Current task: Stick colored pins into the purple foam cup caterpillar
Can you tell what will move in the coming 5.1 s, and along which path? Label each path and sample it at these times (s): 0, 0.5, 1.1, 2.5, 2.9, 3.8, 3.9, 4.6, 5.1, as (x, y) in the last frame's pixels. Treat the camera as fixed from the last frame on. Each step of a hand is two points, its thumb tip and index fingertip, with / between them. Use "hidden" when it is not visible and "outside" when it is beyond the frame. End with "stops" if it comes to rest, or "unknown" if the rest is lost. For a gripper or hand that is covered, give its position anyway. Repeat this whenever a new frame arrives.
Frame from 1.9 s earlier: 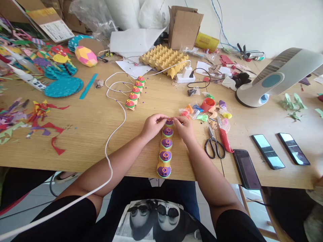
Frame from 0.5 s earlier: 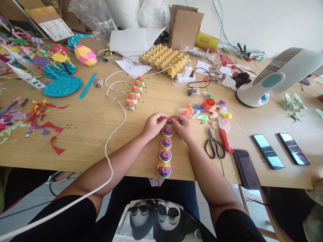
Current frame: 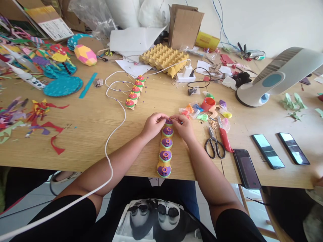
purple foam cup caterpillar: (166, 147) (166, 148) (166, 148) (167, 130) stops
bag of green pins: (202, 117) (202, 117) (202, 117) (202, 117) (202, 117) hidden hidden (201, 116) (209, 114)
left hand: (166, 119)/(168, 119) (166, 119)/(168, 119) (165, 119)/(168, 118) (161, 112)/(161, 112) (160, 113)/(161, 111) (159, 111)/(158, 108) stops
right hand: (172, 120)/(169, 118) (175, 121)/(170, 119) (175, 122)/(169, 118) (176, 130)/(171, 121) (176, 129)/(173, 121) (199, 119)/(203, 109) (200, 120)/(202, 110) (204, 121)/(203, 111) (212, 118)/(211, 106)

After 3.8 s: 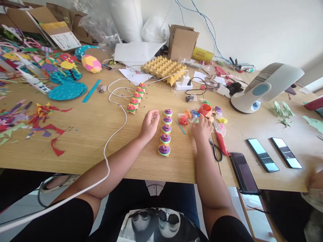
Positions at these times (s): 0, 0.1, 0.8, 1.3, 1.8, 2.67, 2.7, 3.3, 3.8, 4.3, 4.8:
bag of green pins: hidden hidden (198, 121) (206, 119) (185, 119) (176, 123) (176, 123) (200, 114) (200, 115) (192, 115) (190, 115)
left hand: (158, 115)/(158, 113) (158, 115)/(159, 112) (158, 115)/(159, 112) (159, 117)/(159, 113) (164, 118)/(166, 118) (167, 121)/(167, 122) (167, 121)/(167, 122) (162, 118)/(163, 117) (158, 116)/(159, 114) stops
right hand: (197, 124)/(200, 115) (197, 124)/(199, 115) (201, 125)/(200, 116) (208, 122)/(208, 112) (181, 119)/(182, 114) (173, 124)/(173, 113) (173, 124)/(172, 114) (202, 113)/(206, 109) (199, 119)/(199, 113) (193, 118)/(192, 111) (184, 124)/(185, 125)

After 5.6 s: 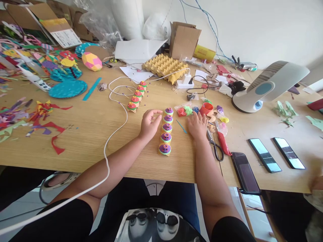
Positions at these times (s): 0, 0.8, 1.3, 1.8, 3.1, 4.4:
bag of blue pins: (196, 110) (196, 110) (196, 110) (189, 104) (169, 115) (170, 117)
left hand: (159, 116)/(161, 113) (160, 117)/(162, 114) (160, 116)/(161, 113) (160, 116)/(162, 113) (168, 119)/(167, 119) (167, 118)/(168, 118)
right hand: (189, 119)/(193, 111) (190, 117)/(194, 114) (192, 117)/(193, 111) (192, 111)/(192, 109) (175, 120)/(183, 120) (171, 126)/(178, 120)

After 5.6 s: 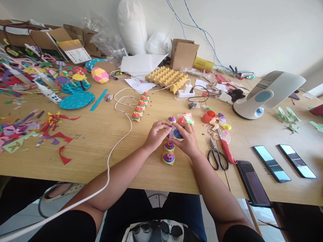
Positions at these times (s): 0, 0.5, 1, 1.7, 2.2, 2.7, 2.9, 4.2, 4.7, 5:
bag of blue pins: (177, 133) (178, 133) (179, 132) (179, 125) (178, 125) (176, 126) (176, 124) (178, 132) stops
left hand: (170, 128)/(171, 131) (170, 128)/(172, 129) (173, 131)/(173, 132) (174, 134)/(175, 134) (173, 135)/(172, 137) (170, 133)/(170, 137) (171, 133)/(171, 136) (173, 132)/(175, 127) (174, 134)/(176, 130) (174, 134)/(175, 132)
right hand: (170, 138)/(172, 123) (170, 138)/(173, 122) (172, 137)/(174, 122) (172, 133)/(179, 140) (174, 134)/(177, 143) (172, 136)/(175, 145) (172, 136)/(176, 127) (176, 135)/(174, 124) (178, 133)/(173, 125) (178, 133)/(172, 125)

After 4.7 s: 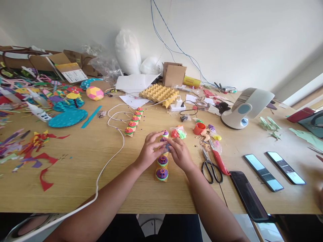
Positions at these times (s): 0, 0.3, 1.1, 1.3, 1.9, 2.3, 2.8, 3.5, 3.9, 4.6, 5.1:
bag of blue pins: (167, 146) (167, 147) (172, 146) (172, 147) (176, 143) (175, 143) (175, 144) (177, 143) (175, 143) (175, 143) (172, 145)
left hand: (166, 148)/(168, 144) (166, 148)/(167, 146) (164, 146)/(167, 144) (164, 147)/(167, 144) (154, 136)/(156, 136) (158, 141)/(160, 136) (163, 149)/(165, 137) (154, 141)/(155, 134) (160, 139)/(162, 140) (162, 141)/(164, 139) (166, 145)/(164, 149)
right hand: (169, 147)/(164, 138) (169, 147)/(163, 139) (168, 148)/(166, 146) (168, 148)/(166, 149) (174, 141)/(170, 144) (172, 143)/(171, 141) (172, 144)/(169, 142) (173, 143)/(173, 141) (173, 143)/(175, 141) (172, 143)/(175, 141) (168, 147)/(171, 142)

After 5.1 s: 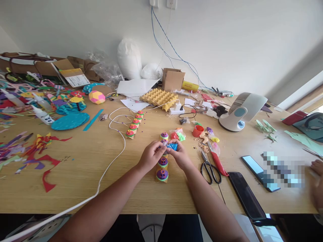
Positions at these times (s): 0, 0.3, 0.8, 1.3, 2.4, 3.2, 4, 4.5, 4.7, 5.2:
bag of blue pins: (171, 146) (171, 148) (177, 143) (184, 148) (185, 150) (185, 150) (183, 153) (193, 150) (193, 150) hidden
small red cup: (198, 131) (198, 131) (198, 131) (198, 131) (198, 131) (198, 131) (198, 131) (197, 130) (196, 128) (185, 146)
left hand: (166, 147)/(164, 150) (163, 146)/(160, 154) (161, 143)/(164, 147) (160, 142)/(162, 136) (162, 142)/(163, 141) stops
right hand: (167, 149)/(170, 144) (168, 148)/(170, 145) (176, 142)/(176, 140) (183, 148)/(180, 146) (195, 128)/(193, 129) unknown

